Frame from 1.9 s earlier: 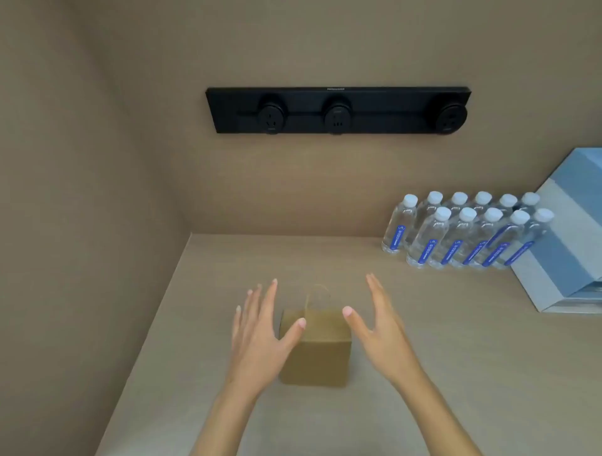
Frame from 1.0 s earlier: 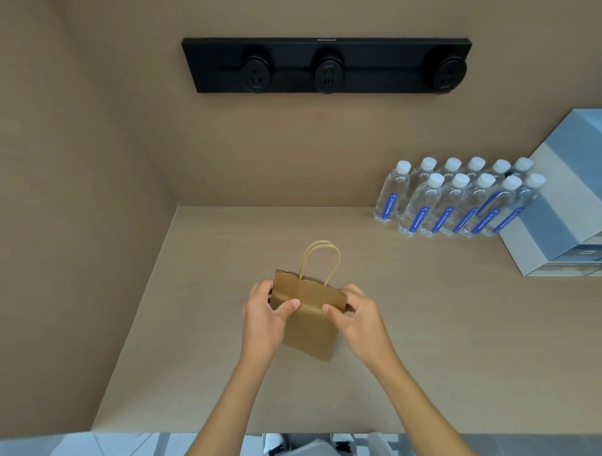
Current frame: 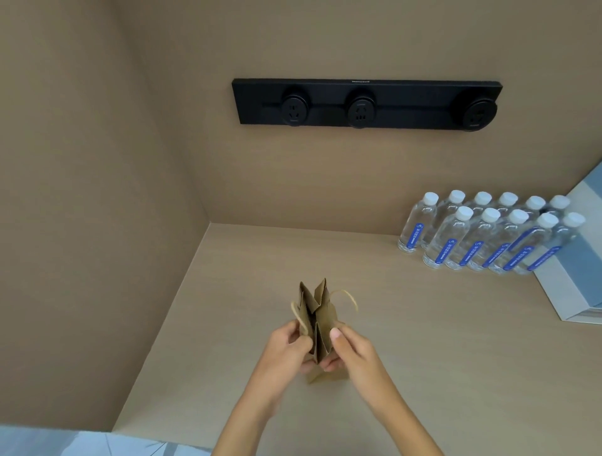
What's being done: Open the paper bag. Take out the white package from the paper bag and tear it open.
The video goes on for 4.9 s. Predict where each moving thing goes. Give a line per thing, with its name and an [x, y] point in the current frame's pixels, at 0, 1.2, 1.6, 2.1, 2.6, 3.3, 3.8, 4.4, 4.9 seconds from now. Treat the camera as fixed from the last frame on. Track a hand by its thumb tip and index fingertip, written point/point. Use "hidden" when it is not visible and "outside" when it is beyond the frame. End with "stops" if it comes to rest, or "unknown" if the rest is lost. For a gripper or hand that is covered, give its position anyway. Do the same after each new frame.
brown paper bag: [317, 329] [322, 345] [321, 346] [327, 358] [329, 359] [333, 350] [338, 354] [340, 346] [340, 346]
white package: hidden [316, 349] [316, 349] [314, 363] [306, 346] [307, 345] [324, 324] [367, 271] [349, 282]
left hand: [307, 344]/[324, 336] [296, 311]/[309, 316] [274, 351]/[291, 319] [286, 372]/[307, 320] [284, 373]/[310, 319] [293, 359]/[315, 313] [295, 362]/[316, 315] [298, 296]/[301, 287] [331, 283]/[332, 258]
right hand: [330, 329]/[316, 336] [330, 327]/[336, 326] [381, 343]/[363, 329] [350, 365]/[344, 355] [307, 375]/[305, 355] [302, 375]/[309, 361] [307, 369]/[310, 357] [365, 288]/[337, 283] [370, 282]/[388, 233]

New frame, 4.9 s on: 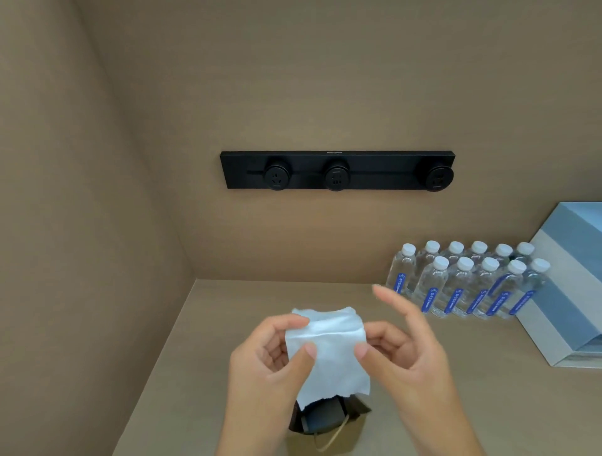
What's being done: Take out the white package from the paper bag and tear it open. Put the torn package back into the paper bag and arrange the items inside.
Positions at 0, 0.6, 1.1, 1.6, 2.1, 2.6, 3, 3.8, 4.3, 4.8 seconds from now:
brown paper bag: [326, 426] [326, 426] [326, 426] [326, 426] [326, 426] [326, 426] [326, 426] [319, 405] [313, 411] [311, 431]
white package: [328, 355] [308, 367] [317, 364] [316, 374] [303, 374] [323, 359] [326, 363] [338, 371] [304, 403] hidden
gray cylindrical container: [324, 416] [324, 416] [324, 416] [324, 416] [324, 416] [324, 416] [324, 416] [324, 416] [324, 416] [303, 432]
left hand: [314, 352]/[314, 326] [299, 353]/[300, 337] [300, 356]/[295, 344] [314, 346]/[316, 353] [279, 351]/[292, 349] [282, 349]/[286, 358] [313, 331]/[296, 353] [300, 387]/[302, 369] [289, 440]/[294, 401] outside/[281, 389]
right hand: [352, 347]/[365, 299] [320, 357]/[320, 341] [333, 340]/[334, 346] [342, 334]/[343, 333] [341, 331]/[335, 335] [330, 324]/[326, 331] [343, 308]/[339, 314] [341, 384]/[348, 380] [324, 413]/[323, 412] [293, 448]/[290, 447]

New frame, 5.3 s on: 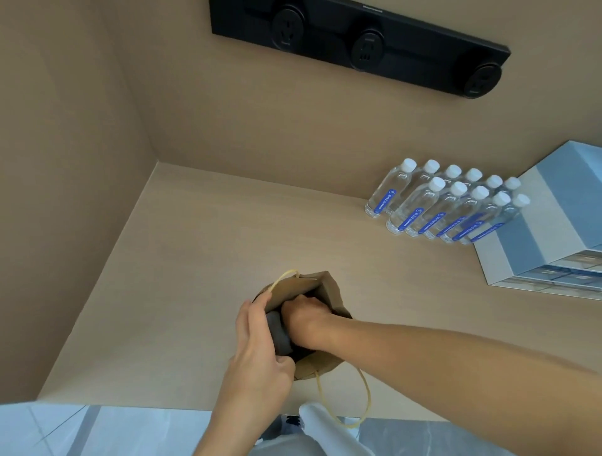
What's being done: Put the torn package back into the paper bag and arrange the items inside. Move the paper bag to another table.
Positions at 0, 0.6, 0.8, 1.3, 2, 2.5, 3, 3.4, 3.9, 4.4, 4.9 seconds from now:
brown paper bag: [304, 326] [305, 331] [303, 331] [303, 323] [305, 325] [325, 327] [341, 334] [345, 336] [343, 337] [334, 336] [333, 339]
gray cylindrical container: [278, 333] [273, 336] [273, 337] [273, 337] [294, 339] [304, 342] [310, 342] [309, 333] [321, 336] [331, 332] hidden
left hand: [278, 360]/[273, 290] [277, 362]/[271, 295] [277, 360]/[270, 294] [277, 361]/[272, 292] [273, 367]/[265, 290] [291, 361]/[286, 287] [301, 361]/[316, 291] [307, 362]/[323, 294] [312, 355]/[325, 290] [318, 337]/[313, 287] [311, 331]/[316, 326]
right hand: [291, 325]/[291, 321] [282, 325]/[282, 322] [275, 342]/[276, 341] [284, 344]/[283, 344] [316, 335]/[312, 330] [336, 338]/[342, 341] [336, 336]/[327, 333] [330, 343]/[321, 331] [340, 325]/[330, 331] [379, 301]/[366, 284] [352, 323]/[355, 324]

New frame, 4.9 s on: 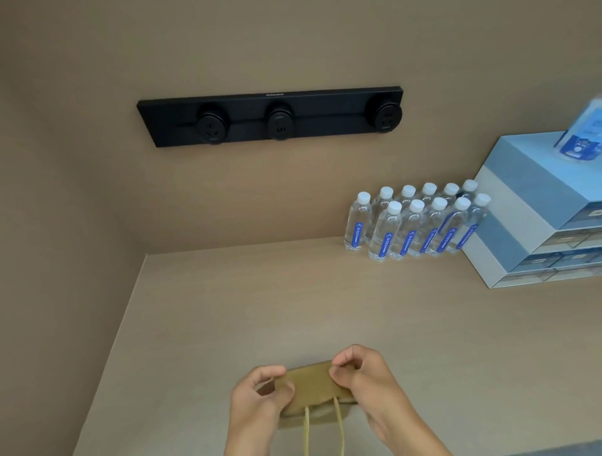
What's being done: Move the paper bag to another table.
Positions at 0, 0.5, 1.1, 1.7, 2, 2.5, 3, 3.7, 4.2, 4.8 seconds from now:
brown paper bag: [315, 393] [317, 395] [318, 391] [462, 391] outside hidden hidden outside outside outside
left hand: [292, 390]/[293, 383] [302, 397]/[307, 384] [295, 394]/[298, 387] [426, 353]/[432, 355] outside unknown
right hand: [332, 371]/[334, 371] [337, 391]/[333, 370] [340, 387]/[333, 379] [504, 395]/[500, 388] outside unknown

